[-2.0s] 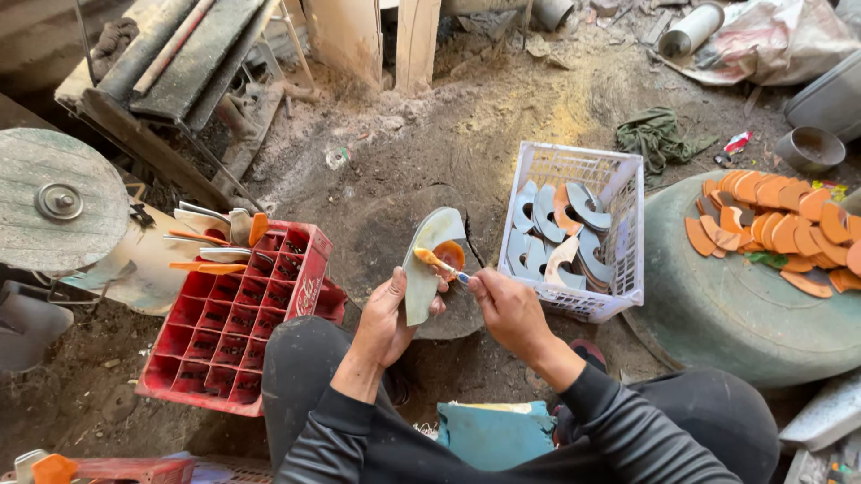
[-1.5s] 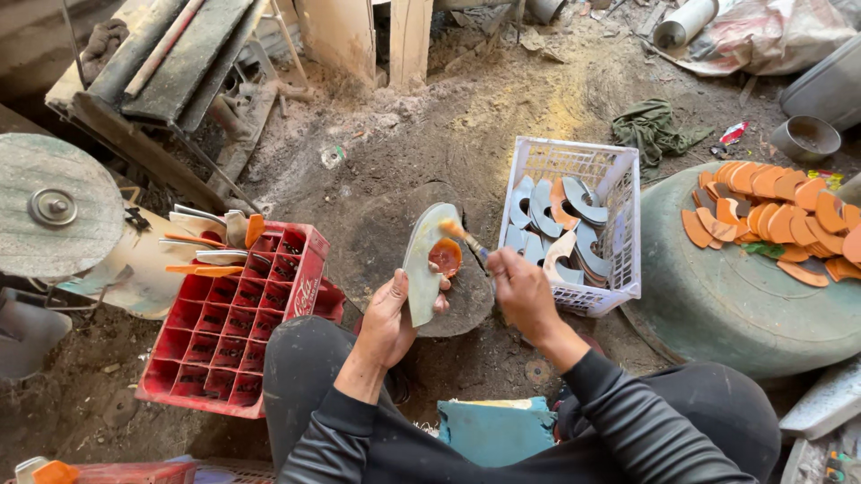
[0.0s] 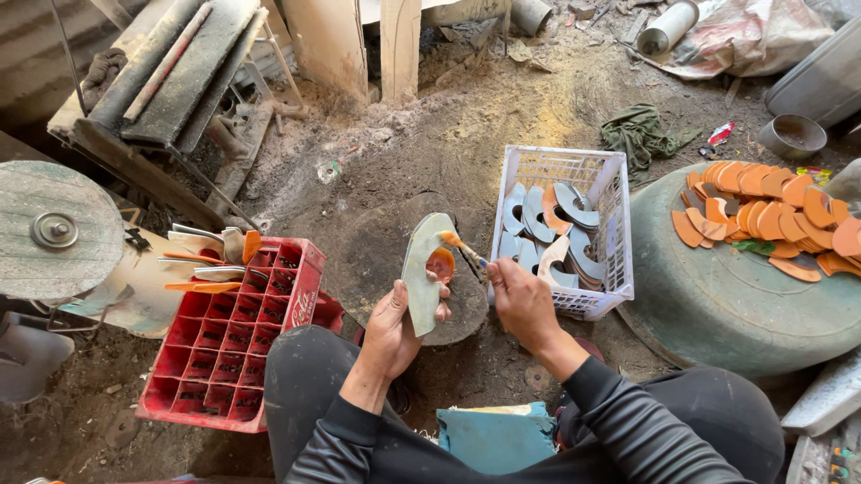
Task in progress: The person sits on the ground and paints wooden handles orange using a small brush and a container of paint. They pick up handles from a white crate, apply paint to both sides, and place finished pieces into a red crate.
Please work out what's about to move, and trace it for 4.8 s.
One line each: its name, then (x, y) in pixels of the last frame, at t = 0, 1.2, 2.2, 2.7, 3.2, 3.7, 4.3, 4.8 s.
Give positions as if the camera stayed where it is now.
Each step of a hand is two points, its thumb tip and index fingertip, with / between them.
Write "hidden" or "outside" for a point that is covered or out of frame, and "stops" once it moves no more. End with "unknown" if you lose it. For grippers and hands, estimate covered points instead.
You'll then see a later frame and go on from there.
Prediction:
curved gray handle piece: (421, 269) (432, 269) (420, 266) (425, 270) (383, 236) (402, 258) stops
small blue and white brush: (475, 257) (502, 233) (471, 266) (469, 267) (455, 272) (459, 281) (464, 265) (463, 270)
left hand: (394, 280)/(434, 278) (407, 282)/(445, 280) (392, 279)/(433, 277) (397, 281)/(437, 279) (387, 279)/(369, 254) (395, 297)/(384, 274) stops
right hand: (489, 268)/(495, 279) (514, 246)/(515, 260) (492, 278)/(500, 285) (485, 274)/(491, 281) (466, 279)/(477, 277) (470, 281)/(488, 278) (475, 278)/(488, 274) (480, 275)/(488, 277)

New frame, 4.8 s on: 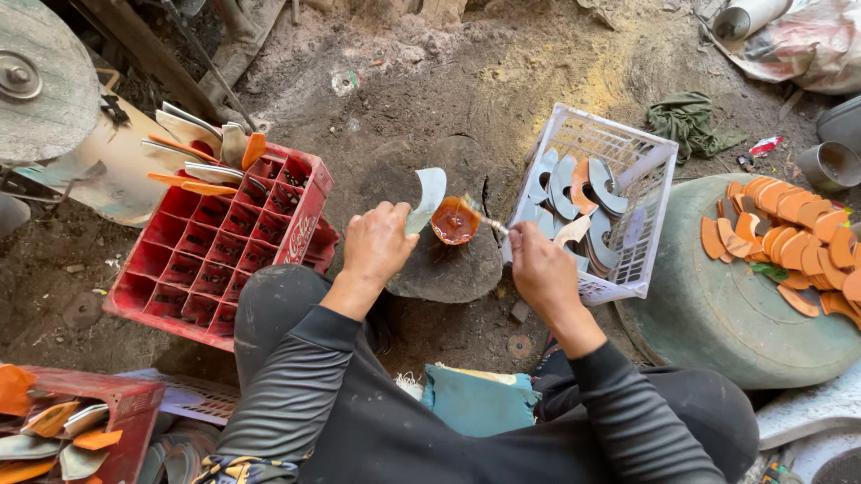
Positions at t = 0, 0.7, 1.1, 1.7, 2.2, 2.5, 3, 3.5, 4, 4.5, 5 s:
curved gray handle piece: (429, 199) (437, 205) (441, 206) (453, 212) (456, 217) (461, 228) (467, 237) (466, 237) (460, 236) (463, 232) (467, 242)
small blue and white brush: (494, 225) (496, 222) (491, 226) (472, 247) (475, 244) (488, 233) (501, 229) (501, 228) (503, 233) (515, 232) (523, 228)
left hand: (417, 236)/(405, 218) (422, 241)/(410, 207) (426, 243)/(414, 221) (439, 251)/(425, 229) (441, 258)/(428, 236) (440, 266)/(433, 238) (436, 274)/(438, 241) (437, 273)/(439, 236) (439, 271)/(439, 239) (443, 268)/(441, 237) (446, 277)/(443, 247)
right hand: (513, 235)/(519, 238) (507, 239)/(518, 240) (505, 241)/(511, 242) (500, 262)/(501, 260) (499, 256)/(502, 255) (508, 246)/(511, 247) (521, 246)/(525, 245) (522, 245)/(524, 248) (524, 249)/(525, 251) (530, 253)/(534, 254) (535, 246)/(543, 251)

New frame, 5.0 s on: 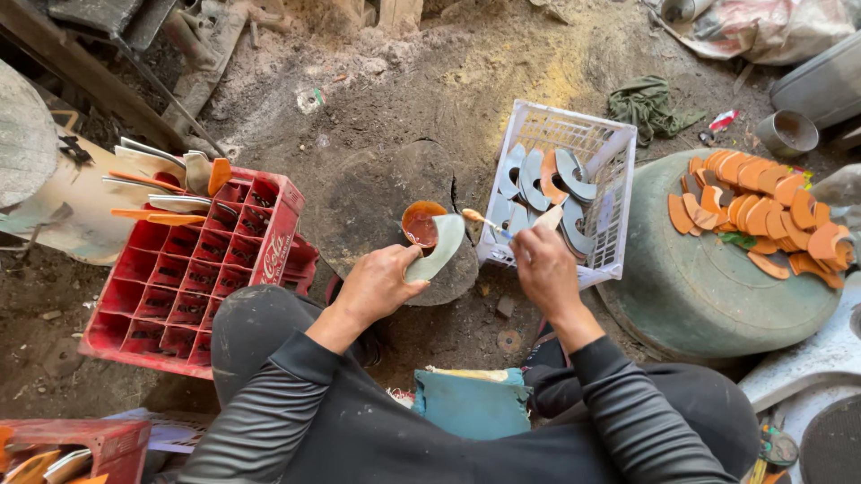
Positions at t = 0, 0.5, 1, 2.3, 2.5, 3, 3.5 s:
small blue and white brush: (496, 227) (490, 228) (473, 255) (502, 218) (465, 255) (482, 235) (506, 216)
right hand: (510, 244)/(518, 248) (509, 239)/(515, 239) (494, 270)/(496, 268) (519, 239)/(525, 240) (491, 267)/(496, 264) (497, 252)/(502, 254) (520, 234)/(527, 236)

